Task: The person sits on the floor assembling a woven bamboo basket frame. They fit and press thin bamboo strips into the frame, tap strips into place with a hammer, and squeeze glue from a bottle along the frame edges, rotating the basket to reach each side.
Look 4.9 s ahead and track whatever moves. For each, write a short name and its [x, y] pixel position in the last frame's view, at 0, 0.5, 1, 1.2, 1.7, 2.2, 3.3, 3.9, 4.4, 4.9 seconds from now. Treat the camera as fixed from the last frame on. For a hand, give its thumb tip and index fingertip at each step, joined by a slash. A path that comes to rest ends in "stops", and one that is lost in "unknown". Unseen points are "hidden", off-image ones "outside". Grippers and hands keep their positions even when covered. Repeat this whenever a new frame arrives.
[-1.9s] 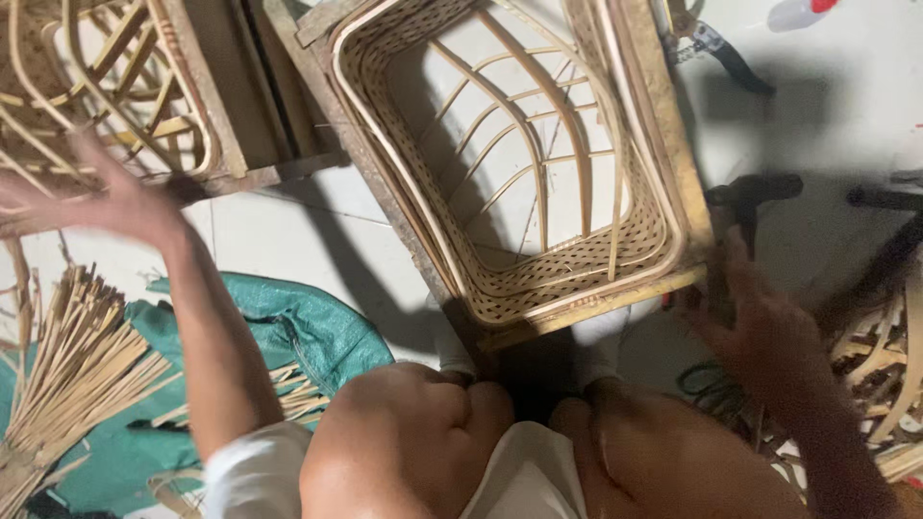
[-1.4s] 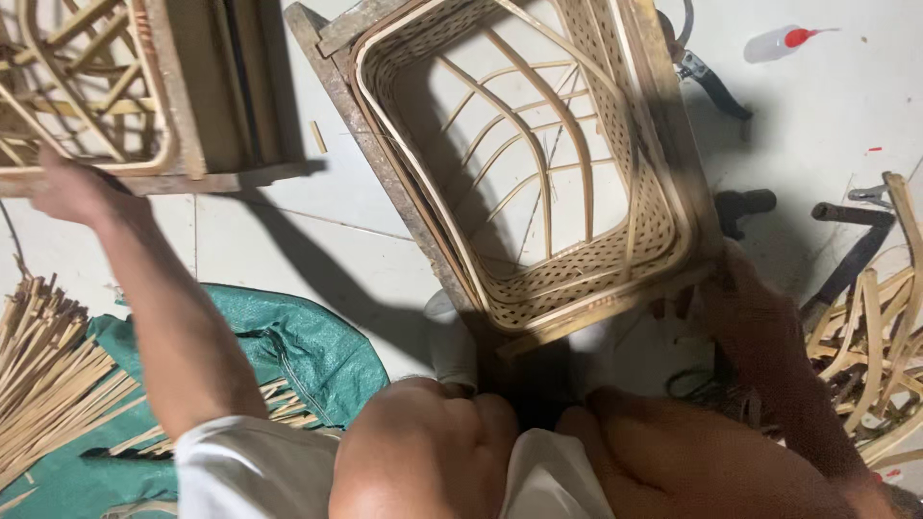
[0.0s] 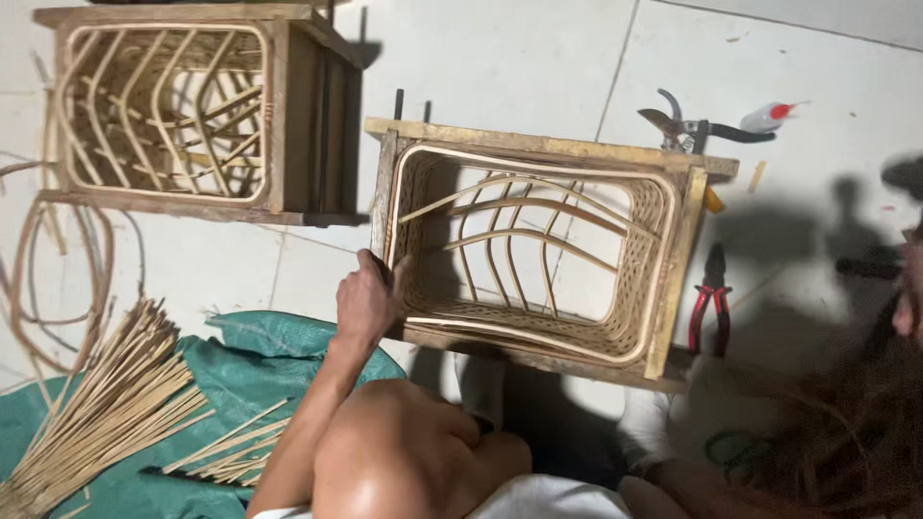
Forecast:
woven basket in yellow-edged wooden mold: [534, 252] [589, 237] [596, 226] [594, 220] [604, 231] [589, 236] [505, 242] [524, 250] [536, 238] [579, 226]
ball-peen hammer: [873, 270] [481, 312] [480, 292] [440, 275] [493, 188] [482, 232] [764, 312] [811, 324] [799, 334] [788, 342]
red-handled pliers: [711, 298] [711, 298] [711, 298] [711, 298] [711, 298] [711, 298] [711, 298] [711, 298] [725, 306] [881, 291]
left hand: [408, 260]/[372, 266] [433, 266]/[402, 264] [439, 264]/[391, 233] [443, 267]/[359, 241] [438, 225]/[399, 191] [409, 217]/[414, 210] [552, 382]/[552, 344] [522, 363]/[518, 335] [428, 341]/[429, 356] [437, 316]/[433, 340]
right hand: [850, 260]/[862, 257] [503, 272]/[469, 294] [479, 260]/[463, 283] [458, 290]/[461, 277] [475, 163]/[469, 151] [487, 236]/[492, 229] [757, 328]/[749, 294] [795, 330]/[797, 321] [724, 312]/[738, 305] [852, 311]/[866, 323]

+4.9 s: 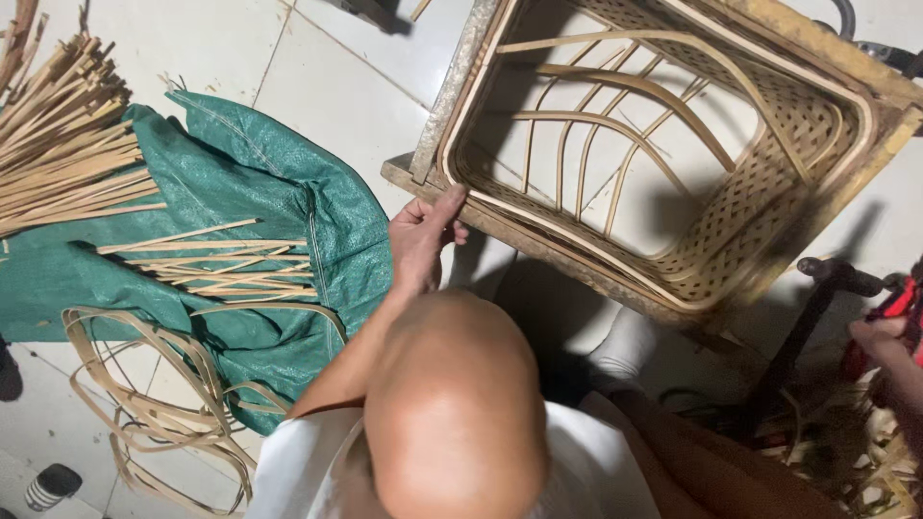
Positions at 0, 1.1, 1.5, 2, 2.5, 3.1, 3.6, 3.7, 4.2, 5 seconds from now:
woven basket in yellow-edged wooden mold: [649, 144] [644, 120] [645, 124] [652, 144] [573, 145] [542, 128] [557, 133] [579, 142] [595, 151] [604, 164]
red-handled pliers: [891, 314] [479, 187] [480, 194] [476, 192] [662, 256] [749, 347] [750, 331] stops
left hand: [455, 192]/[441, 218] [471, 210]/[441, 231] [469, 212]/[440, 233] [459, 197]/[438, 225] [407, 206]/[404, 228] [391, 150]/[366, 111] [428, 133]/[410, 113] [437, 127]/[410, 102] [454, 105]/[434, 65] [459, 104]/[432, 74]
right hand: [857, 324]/[861, 338] [545, 240]/[535, 218] [550, 252]/[556, 231] [517, 248]/[539, 249] [637, 284]/[648, 269] [698, 350]/[713, 361] outside outside outside [517, 58]/[489, 28]

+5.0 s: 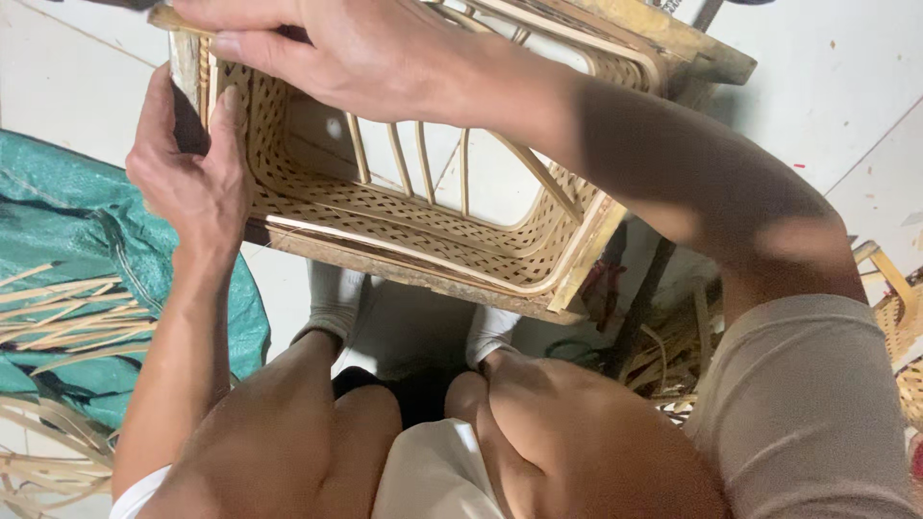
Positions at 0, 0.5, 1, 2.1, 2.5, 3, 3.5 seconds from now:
woven basket in yellow-edged wooden mold: [425, 144] [448, 113] [451, 134] [460, 136] [490, 144] [467, 143] [461, 148]
long bamboo strip: [526, 159] [399, 116] [246, 82] [480, 152] stops
long bamboo strip: hidden hidden hidden outside [255, 50] [248, 112] [239, 106]
left hand: [226, 102]/[178, 70] [249, 82]/[179, 32] [239, 129]/[233, 71] [282, 104]/[219, 47] [270, 118]/[221, 68] [264, 132]/[222, 83] [268, 145]/[214, 99]
right hand: [242, 52]/[195, 17] [269, 72]/[233, 48] [299, 96]/[301, 102] outside [274, 116]/[227, 59] [286, 150]/[247, 112] [283, 139]/[249, 105]

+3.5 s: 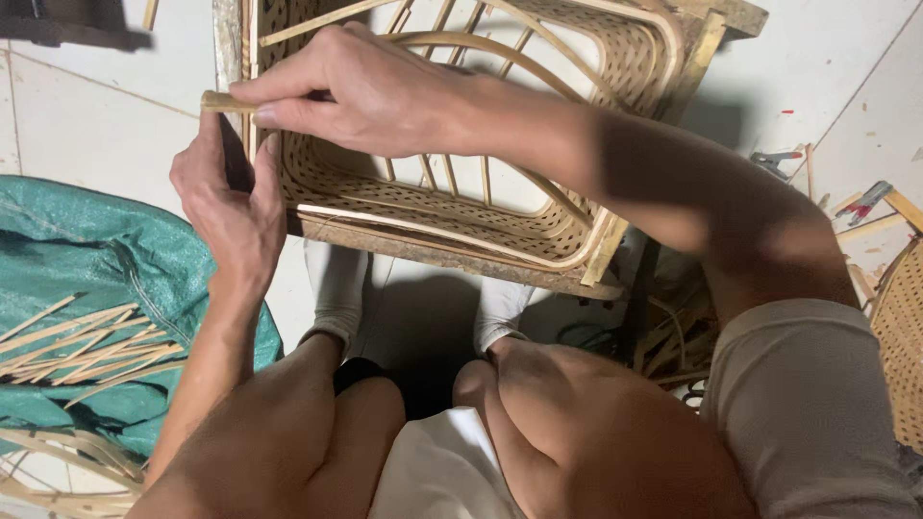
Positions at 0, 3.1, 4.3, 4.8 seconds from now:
woven basket in yellow-edged wooden mold: [454, 123] [411, 129] stops
long bamboo strip: [238, 104] [434, 150] stops
short bamboo strip: hidden [589, 259] [576, 74] [571, 75]
left hand: [270, 142]/[216, 101] [542, 147]/[537, 84] unknown
right hand: [277, 117]/[242, 90] [693, 131]/[646, 167] [577, 92]/[581, 47] [579, 101]/[580, 60]

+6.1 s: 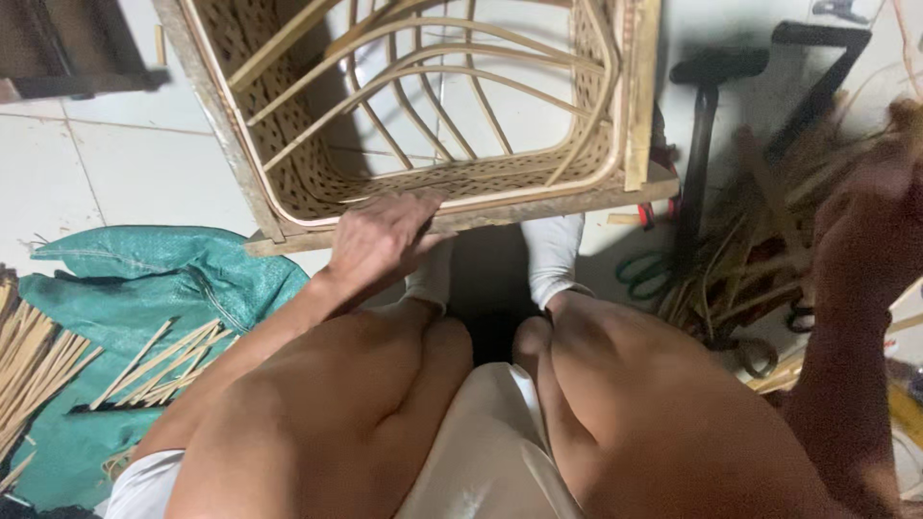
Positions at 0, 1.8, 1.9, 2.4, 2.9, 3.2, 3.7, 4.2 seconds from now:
woven basket in yellow-edged wooden mold: [425, 94] [409, 94] [381, 81] [399, 78] [412, 72] [420, 68] [474, 83] [440, 42]
short bamboo strip: hidden [506, 136] [501, 150] [507, 41] stops
short bamboo strip: hidden hidden hidden hidden hidden [747, 150] [555, 59] outside
left hand: [446, 233]/[437, 193] outside outside outside unknown
right hand: [873, 161]/[848, 157] outside outside [722, 39]/outside outside outside outside outside

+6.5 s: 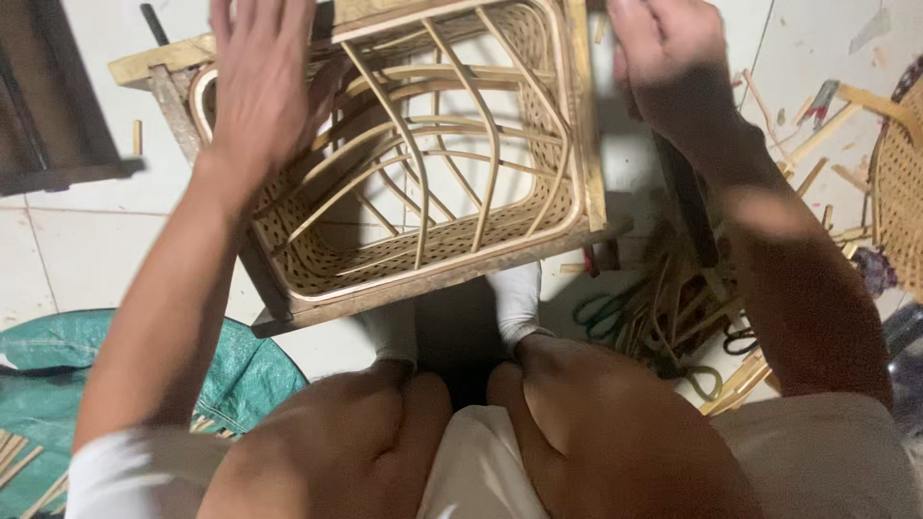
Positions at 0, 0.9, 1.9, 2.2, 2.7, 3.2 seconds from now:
woven basket in yellow-edged wooden mold: hidden [407, 159] [447, 118] [424, 133] [371, 149] [367, 145]
ball-peen hammer: [671, 151] [586, 295] [310, 274] [274, 212] [632, 293] [596, 273]
right hand: [624, 7]/[615, 60] [583, 295]/[582, 263] [324, 289]/[285, 251] [306, 242]/[294, 205] [625, 297]/[645, 283] [668, 237]/[661, 251]

